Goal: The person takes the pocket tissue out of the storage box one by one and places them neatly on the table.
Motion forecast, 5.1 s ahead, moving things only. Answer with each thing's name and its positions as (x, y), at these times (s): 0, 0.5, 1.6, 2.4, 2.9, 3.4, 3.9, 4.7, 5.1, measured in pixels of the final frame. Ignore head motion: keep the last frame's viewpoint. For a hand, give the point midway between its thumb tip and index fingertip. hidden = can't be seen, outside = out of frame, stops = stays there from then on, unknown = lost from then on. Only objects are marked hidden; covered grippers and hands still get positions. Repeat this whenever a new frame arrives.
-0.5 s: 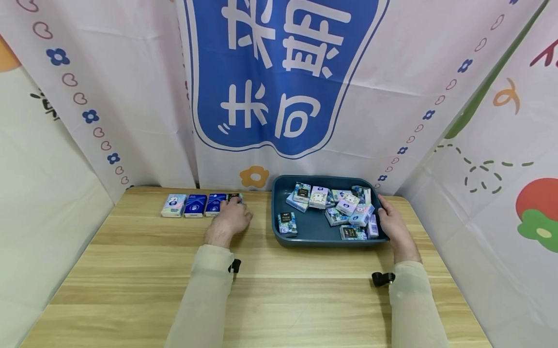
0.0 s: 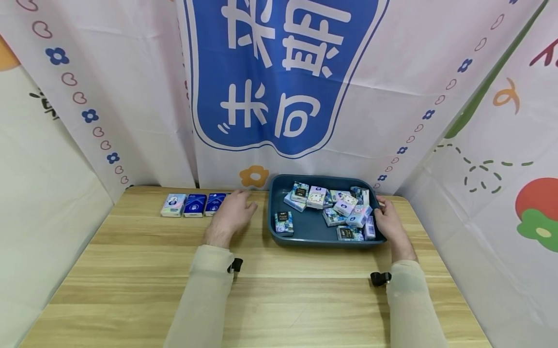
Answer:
blue floral tissue pack with black label: (333, 217) (333, 217) (333, 217) (340, 220) (332, 219) (331, 220) (331, 221) (326, 214) (316, 200)
left hand: (248, 198) (276, 196) (324, 214) (332, 222) (317, 234) (324, 224) (324, 225) (320, 215) (311, 201)

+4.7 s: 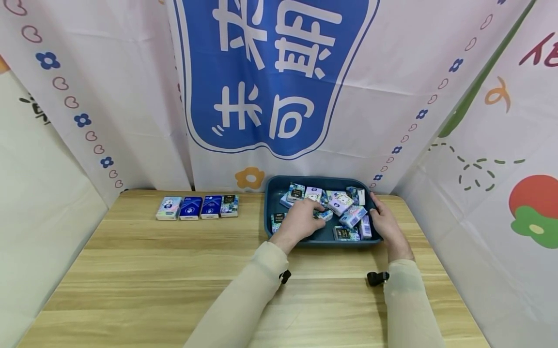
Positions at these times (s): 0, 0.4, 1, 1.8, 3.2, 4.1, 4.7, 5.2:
blue floral tissue pack with black label: (322, 215) (311, 201) (291, 192) (255, 191) (251, 202) stops
left hand: (316, 215) (306, 202) (284, 191) (251, 189) (249, 204) (260, 195) (283, 197) (289, 193)

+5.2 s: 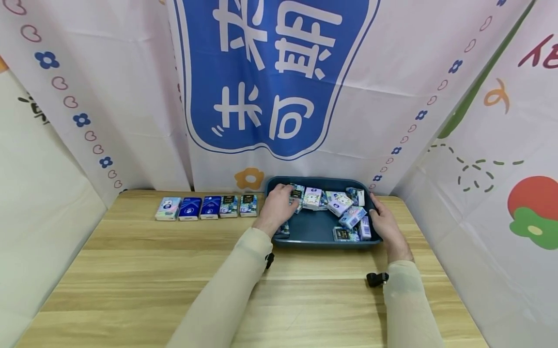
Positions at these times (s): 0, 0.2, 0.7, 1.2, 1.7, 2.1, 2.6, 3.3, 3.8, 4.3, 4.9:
blue floral tissue pack with black label: (296, 194) (296, 194) (297, 194) (296, 196) (296, 195) (296, 192) (279, 189) (249, 192) (222, 199) (195, 208) (174, 220)
left hand: (288, 193) (290, 193) (294, 198) (294, 202) (292, 198) (291, 193) (274, 189) (241, 192) (214, 199) (188, 208) (170, 221)

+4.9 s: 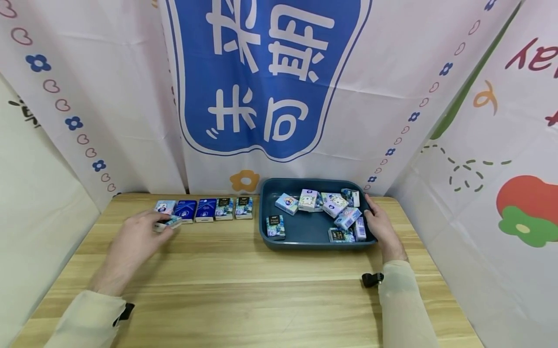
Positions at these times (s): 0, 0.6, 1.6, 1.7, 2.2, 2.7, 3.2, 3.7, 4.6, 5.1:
blue floral tissue pack with black label: (168, 223) (158, 231) (157, 232) stops
left hand: (165, 224) (153, 231) (153, 234) (153, 234) (175, 222) (222, 216) (261, 216) (288, 211) (323, 229) (327, 233)

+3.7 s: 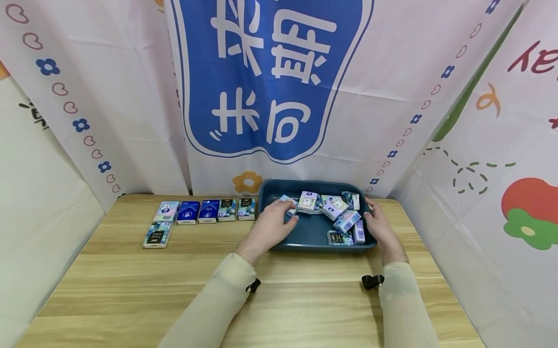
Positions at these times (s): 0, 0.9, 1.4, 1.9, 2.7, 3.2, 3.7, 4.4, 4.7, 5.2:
blue floral tissue pack with black label: (340, 239) (340, 239) (343, 239) (344, 238) (341, 235) (325, 232) (305, 226) (273, 216) (258, 216) (232, 218)
left hand: (290, 213) (325, 231) (329, 235) (330, 236) (330, 230) (318, 224) (297, 218) (262, 209) (245, 207) (221, 210)

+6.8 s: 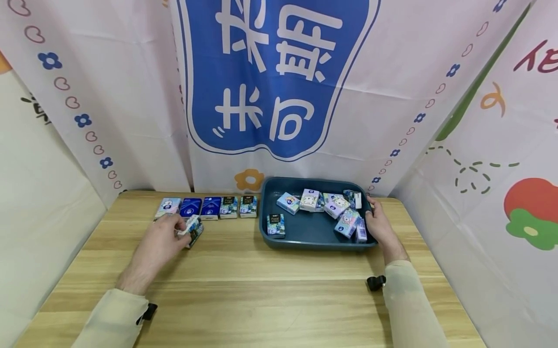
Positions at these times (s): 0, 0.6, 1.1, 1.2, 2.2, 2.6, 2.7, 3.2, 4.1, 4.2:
blue floral tissue pack with black label: (192, 231) (189, 232) (185, 231) stops
left hand: (180, 234) (177, 233) (185, 236) (185, 236) (190, 231) (222, 221) (230, 219) (263, 216) (304, 210) (306, 207)

